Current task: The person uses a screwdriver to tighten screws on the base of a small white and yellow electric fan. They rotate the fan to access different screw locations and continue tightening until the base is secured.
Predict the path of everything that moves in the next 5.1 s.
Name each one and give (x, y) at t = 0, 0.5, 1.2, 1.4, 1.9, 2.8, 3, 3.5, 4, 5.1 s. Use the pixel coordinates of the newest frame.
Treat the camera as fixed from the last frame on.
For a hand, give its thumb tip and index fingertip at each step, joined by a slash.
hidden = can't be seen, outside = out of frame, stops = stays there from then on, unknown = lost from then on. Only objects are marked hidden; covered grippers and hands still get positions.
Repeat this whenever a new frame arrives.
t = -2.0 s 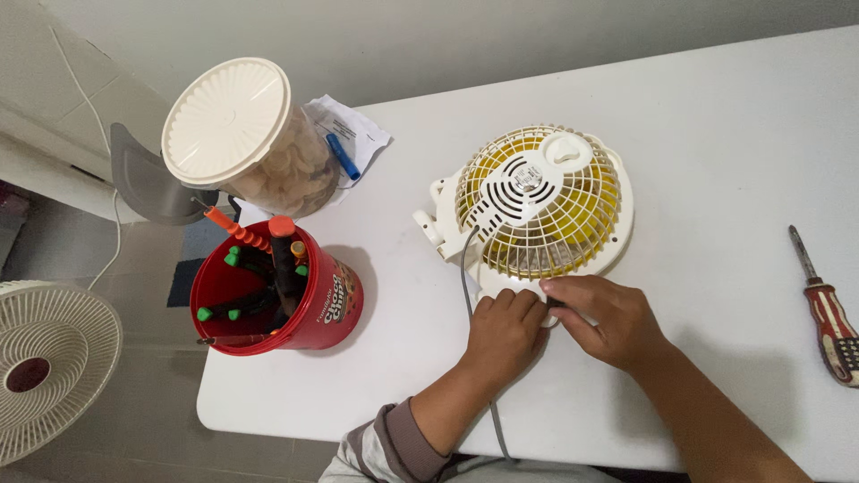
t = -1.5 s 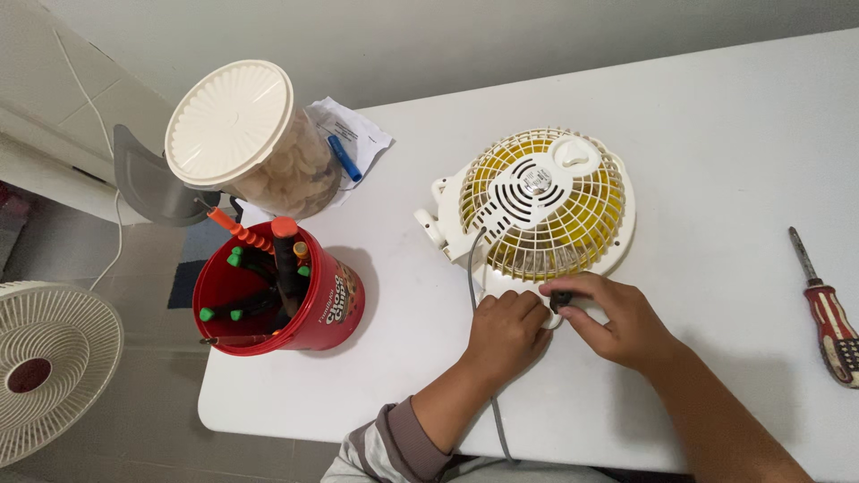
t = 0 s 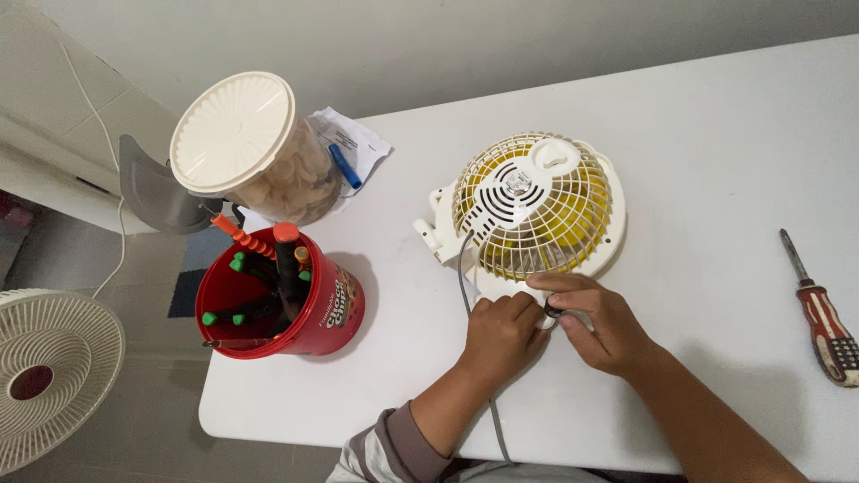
right hand: (556, 314)/(557, 300) (557, 321)/(556, 289) (562, 315)/(545, 286) (561, 317)/(549, 286) (542, 321)/(548, 291) (541, 321)/(551, 296) (539, 323)/(552, 296) (553, 323)/(541, 294) (540, 319)/(550, 290) (550, 317)/(554, 287)

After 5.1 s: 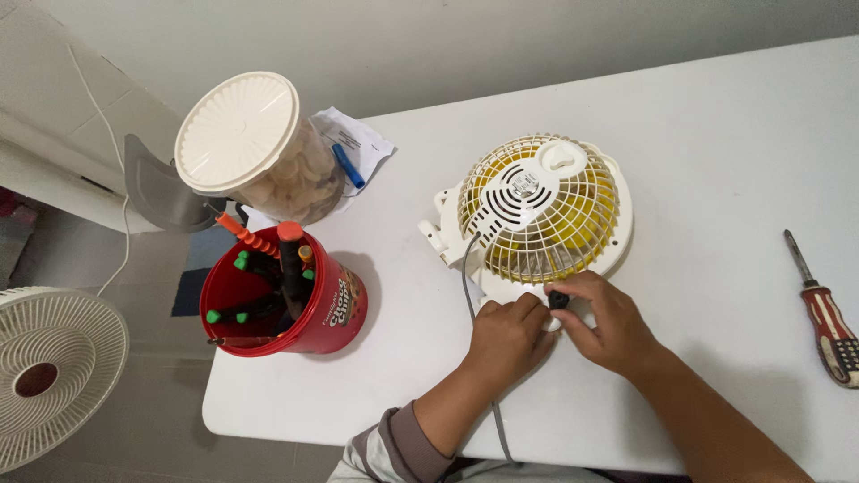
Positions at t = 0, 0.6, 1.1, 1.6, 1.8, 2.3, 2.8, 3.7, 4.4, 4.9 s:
small black and yellow screwdriver: (557, 299) (577, 286) (605, 279) (615, 277) (611, 280) (620, 271) (618, 282) (620, 281) (621, 271) (615, 281)
left hand: (553, 339)/(547, 319) (446, 227)/(439, 197) (462, 266)/(456, 217) (465, 270)/(454, 224) (466, 272)/(454, 227) (464, 266)/(449, 232) stops
right hand: (554, 314)/(559, 284) (574, 300)/(570, 270) (603, 291)/(600, 266) (608, 288)/(606, 265) (614, 294)/(597, 267) (611, 286)/(618, 259) (614, 298)/(602, 267) (597, 295)/(605, 270) (608, 287)/(616, 262) (611, 296)/(598, 262)

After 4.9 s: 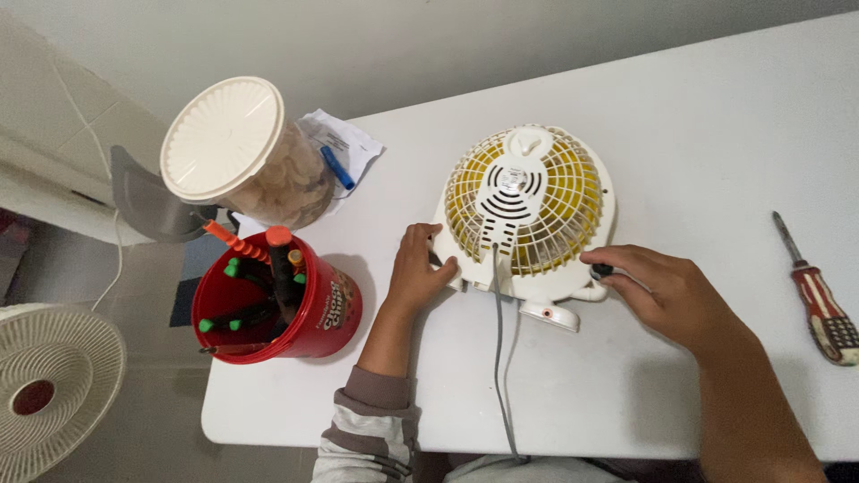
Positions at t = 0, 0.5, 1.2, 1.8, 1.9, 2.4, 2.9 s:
small black and yellow screwdriver: (600, 271) (606, 262) (635, 245) (851, 271) (852, 265) outside outside
grey fan power cord: (498, 352) (498, 352) (498, 352) (498, 352) (498, 352) (487, 354) (448, 325)
left hand: (455, 261)/(436, 226) (455, 261)/(437, 230) (455, 260)/(433, 230) (459, 260)/(437, 233) (461, 263)/(440, 237) (532, 443)/(534, 441) (380, 290)/(388, 299)
right hand: (600, 287)/(586, 253) (587, 274)/(593, 242) (597, 243)/(627, 219) (838, 277)/outside (835, 275)/outside (622, 334)/(634, 311) (559, 431)/(560, 445)

